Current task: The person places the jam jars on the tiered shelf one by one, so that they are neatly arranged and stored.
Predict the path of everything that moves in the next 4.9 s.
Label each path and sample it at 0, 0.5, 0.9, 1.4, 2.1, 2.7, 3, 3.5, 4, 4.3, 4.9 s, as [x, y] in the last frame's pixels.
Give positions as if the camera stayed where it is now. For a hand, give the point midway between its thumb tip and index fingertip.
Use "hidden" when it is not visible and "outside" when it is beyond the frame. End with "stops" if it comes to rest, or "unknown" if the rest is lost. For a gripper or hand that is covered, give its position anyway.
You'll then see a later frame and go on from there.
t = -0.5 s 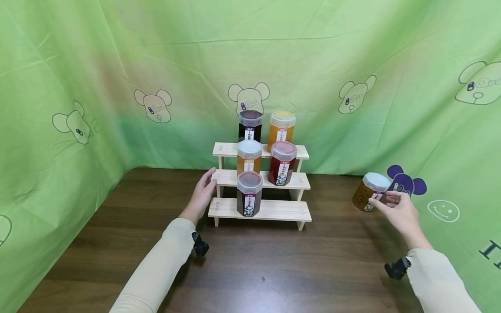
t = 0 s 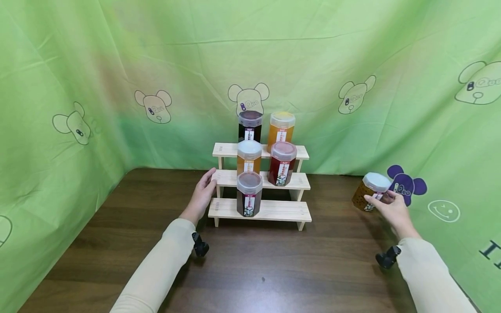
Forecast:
amber jam jar with white lid: [370, 192] [371, 192] [370, 191] [371, 192] [371, 193] [369, 196] [368, 197] [363, 195] [356, 194] [348, 194] [328, 196]
right hand: [384, 193] [380, 193] [378, 193] [378, 193] [380, 194] [381, 197] [378, 196] [374, 193] [368, 193] [360, 193] [338, 193]

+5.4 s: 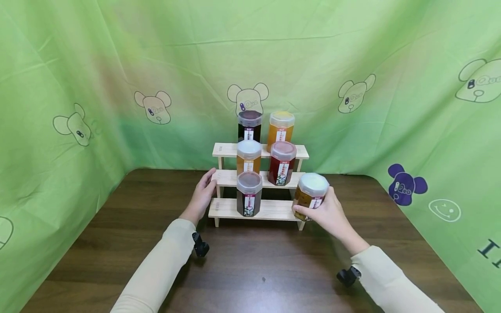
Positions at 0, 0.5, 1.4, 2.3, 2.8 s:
amber jam jar with white lid: [310, 197] [294, 199] [285, 198] [284, 195] [283, 194]
right hand: [320, 195] [304, 198] [295, 199] [294, 194] [294, 194]

